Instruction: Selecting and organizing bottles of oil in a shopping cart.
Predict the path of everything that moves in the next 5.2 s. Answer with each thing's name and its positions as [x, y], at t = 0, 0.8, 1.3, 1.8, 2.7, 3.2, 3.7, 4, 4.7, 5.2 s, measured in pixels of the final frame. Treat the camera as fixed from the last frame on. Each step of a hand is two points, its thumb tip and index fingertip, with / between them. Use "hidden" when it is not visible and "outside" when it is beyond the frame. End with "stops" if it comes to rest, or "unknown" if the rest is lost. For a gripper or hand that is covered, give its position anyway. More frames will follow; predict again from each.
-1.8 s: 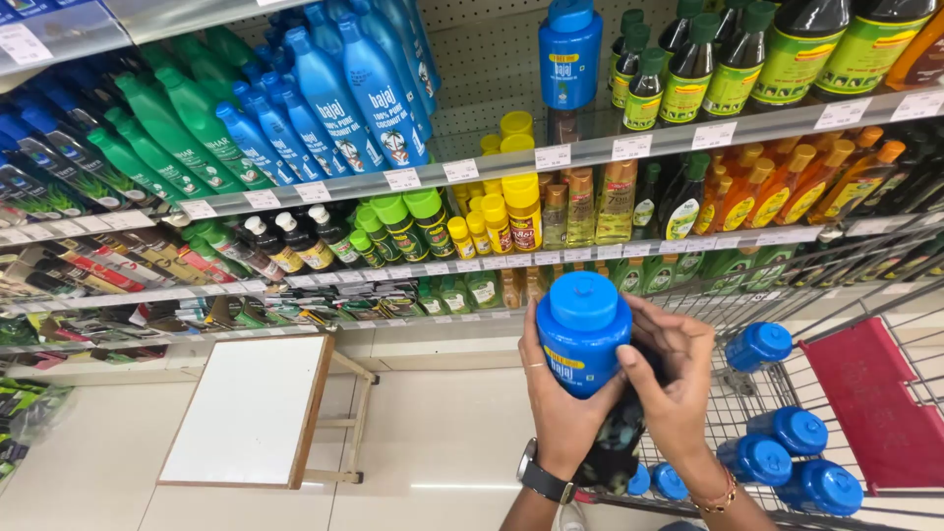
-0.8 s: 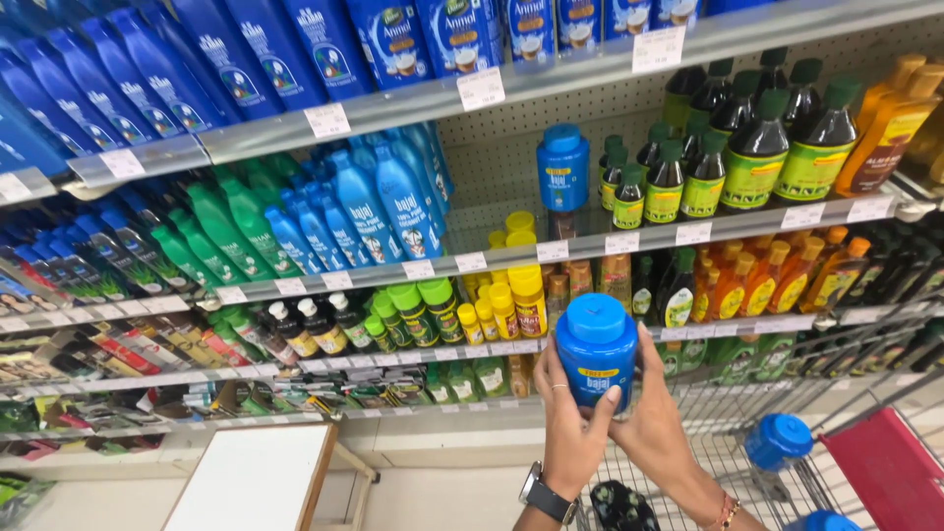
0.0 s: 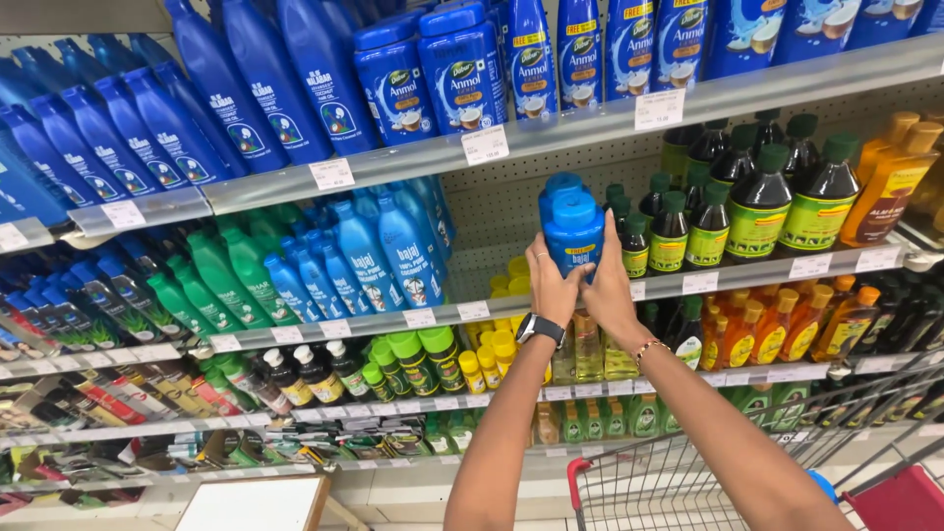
blue Bajaj coconut oil jar: [574, 233] [569, 222] [571, 221] [574, 257] stops
blue Bajaj coconut oil jar: [820, 487] [820, 487] [820, 487] [820, 487] [820, 487] [820, 487] [793, 495] [780, 499] outside outside
black patterned cloth: outside outside outside outside outside [742, 512] [831, 438] [816, 450] [746, 504] [682, 482]
left hand: [589, 266]/[542, 227] [581, 253]/[538, 218] [586, 257]/[539, 223] [591, 442]/[574, 413] outside outside outside/[775, 520] outside/[747, 507] outside outside/[663, 510]
right hand: [584, 273]/[613, 211] [577, 259]/[593, 245] [587, 275]/[592, 255] [596, 444]/[595, 430] outside outside [785, 511]/[790, 471] [786, 525]/[772, 485] outside outside/[674, 527]

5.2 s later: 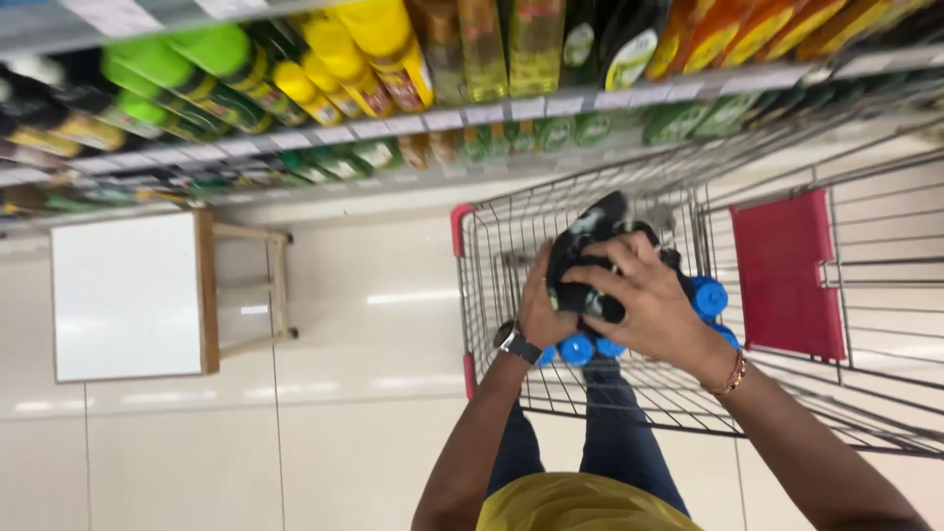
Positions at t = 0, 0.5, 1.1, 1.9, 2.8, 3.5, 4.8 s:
blue Bajaj coconut oil jar: [583, 280] [503, 346] [504, 328] [589, 352] [482, 439] [544, 371] [486, 344]
black patterned cloth: [593, 258] outside hidden [695, 341] hidden outside [578, 462]
left hand: [581, 291]/[570, 243] [561, 363]/[477, 248] [540, 302]/[449, 220] [592, 527]/[533, 278] [502, 397]/[474, 293] [524, 349]/[509, 247] [369, 467]/[320, 237]
right hand: [589, 315]/[574, 280] [524, 398]/[565, 241] [519, 391]/[527, 377] [687, 303]/[668, 258] [516, 419]/[587, 432] [611, 346]/[644, 227] [601, 319]/[572, 257]

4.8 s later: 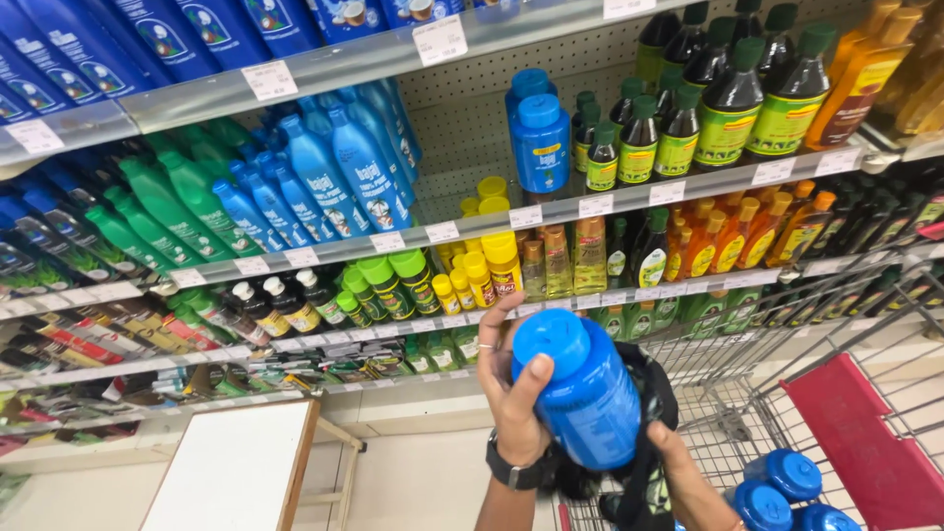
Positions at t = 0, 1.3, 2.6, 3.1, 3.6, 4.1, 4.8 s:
blue Bajaj coconut oil jar: [578, 388] [583, 398] [560, 378] [564, 378] [563, 392] [573, 386] [602, 416]
black patterned cloth: [646, 435] [656, 428] [627, 415] [628, 413] [625, 390] [634, 451] [665, 441]
left hand: [547, 360]/[515, 295] [612, 433]/[571, 356] [575, 399]/[550, 355] [582, 405]/[547, 352] [586, 417]/[583, 368] [588, 413]/[571, 361] [598, 449]/[591, 375]
right hand: [654, 426]/[624, 398] [644, 405]/[635, 357] [600, 409]/[627, 365] [620, 403]/[633, 372] [600, 420]/[614, 394] [634, 366]/[633, 352] [617, 388]/[614, 390]

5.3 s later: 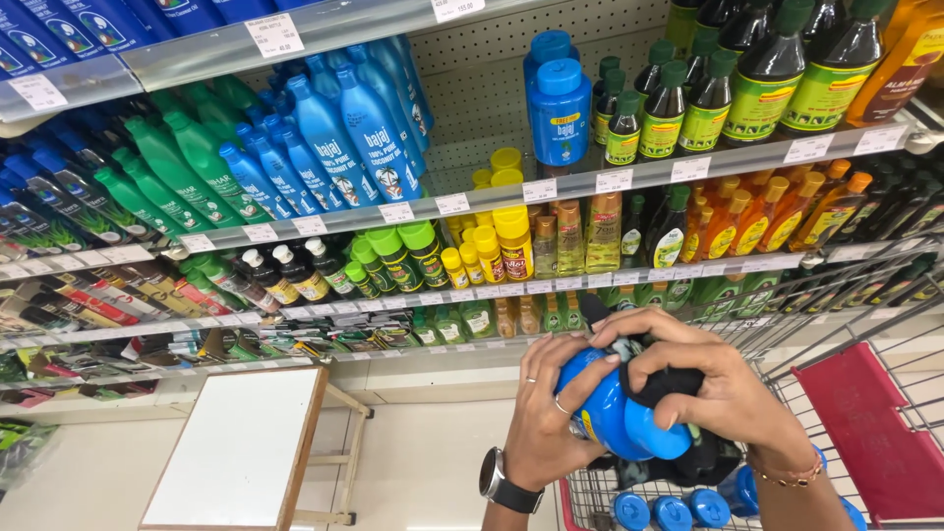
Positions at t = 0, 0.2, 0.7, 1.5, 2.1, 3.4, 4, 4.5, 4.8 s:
blue Bajaj coconut oil jar: [619, 406] [625, 403] [614, 357] [606, 359] [621, 367] [584, 304] [606, 228] [582, 141] [574, 130]
black patterned cloth: [673, 413] [683, 412] [641, 443] [646, 409] [666, 436] [597, 373] stops
left hand: [617, 434]/[616, 360] [619, 435]/[621, 359] [634, 394]/[571, 322] [625, 387]/[563, 321] [660, 426]/[587, 318] [623, 335]/[530, 284] [608, 271]/[552, 212] [585, 181]/[537, 134] [575, 169]/[530, 122]
right hand: [663, 428]/[642, 390] [674, 423]/[648, 387] [667, 406]/[679, 369] [615, 395]/[613, 371] [682, 384]/[680, 370] [590, 383]/[629, 299] [569, 276]/[649, 202] [568, 183]/[629, 112] [562, 174]/[619, 103]

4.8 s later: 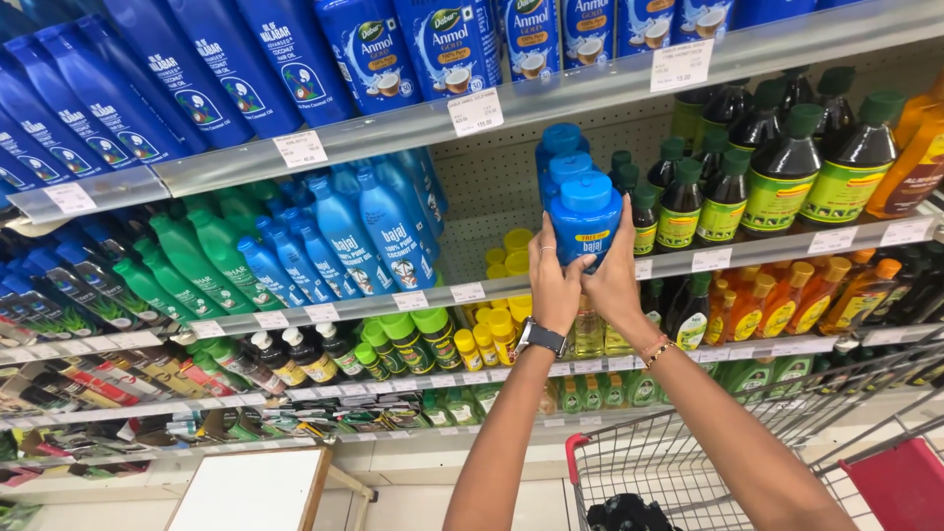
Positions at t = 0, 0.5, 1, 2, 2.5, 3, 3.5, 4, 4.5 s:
blue Bajaj coconut oil jar: [586, 218] [580, 205] [577, 206] [581, 242] stops
blue Bajaj coconut oil jar: outside outside outside outside outside outside outside outside [772, 526]
black patterned cloth: [628, 515] [628, 515] [628, 515] [628, 515] [648, 510] outside [767, 529] outside [847, 524]
left hand: [588, 257]/[542, 212] [580, 239]/[542, 199] [582, 238]/[541, 199] [609, 393]/[597, 359] [650, 515]/[634, 485] outside outside outside outside/[733, 491]
right hand: [575, 262]/[630, 197] [573, 245]/[627, 186] [580, 254]/[613, 200] [621, 391]/[638, 355] [656, 521]/[666, 492] outside outside/[756, 527] outside [844, 528]/outside

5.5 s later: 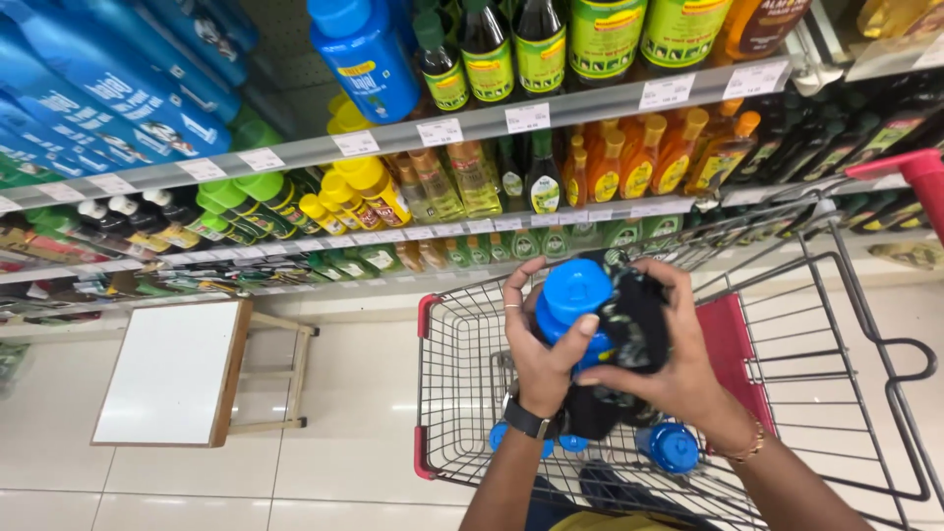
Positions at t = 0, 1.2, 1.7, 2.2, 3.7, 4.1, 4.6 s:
blue Bajaj coconut oil jar: [577, 313] [606, 341] [572, 319] [576, 330] [590, 356] [587, 320] [592, 346]
black patterned cloth: [622, 342] [676, 350] [632, 340] [631, 352] [654, 370] [638, 349] [649, 361]
left hand: [593, 319]/[541, 260] [616, 326]/[577, 234] [569, 302]/[523, 259] [594, 330]/[547, 252] [578, 361]/[528, 258] [624, 343]/[541, 280] [607, 376]/[567, 283]
right hand: [581, 384]/[624, 289] [628, 398]/[657, 256] [601, 317]/[617, 232] [596, 360]/[604, 290] [653, 281]/[598, 275] [611, 312]/[617, 267] [646, 273]/[620, 262]

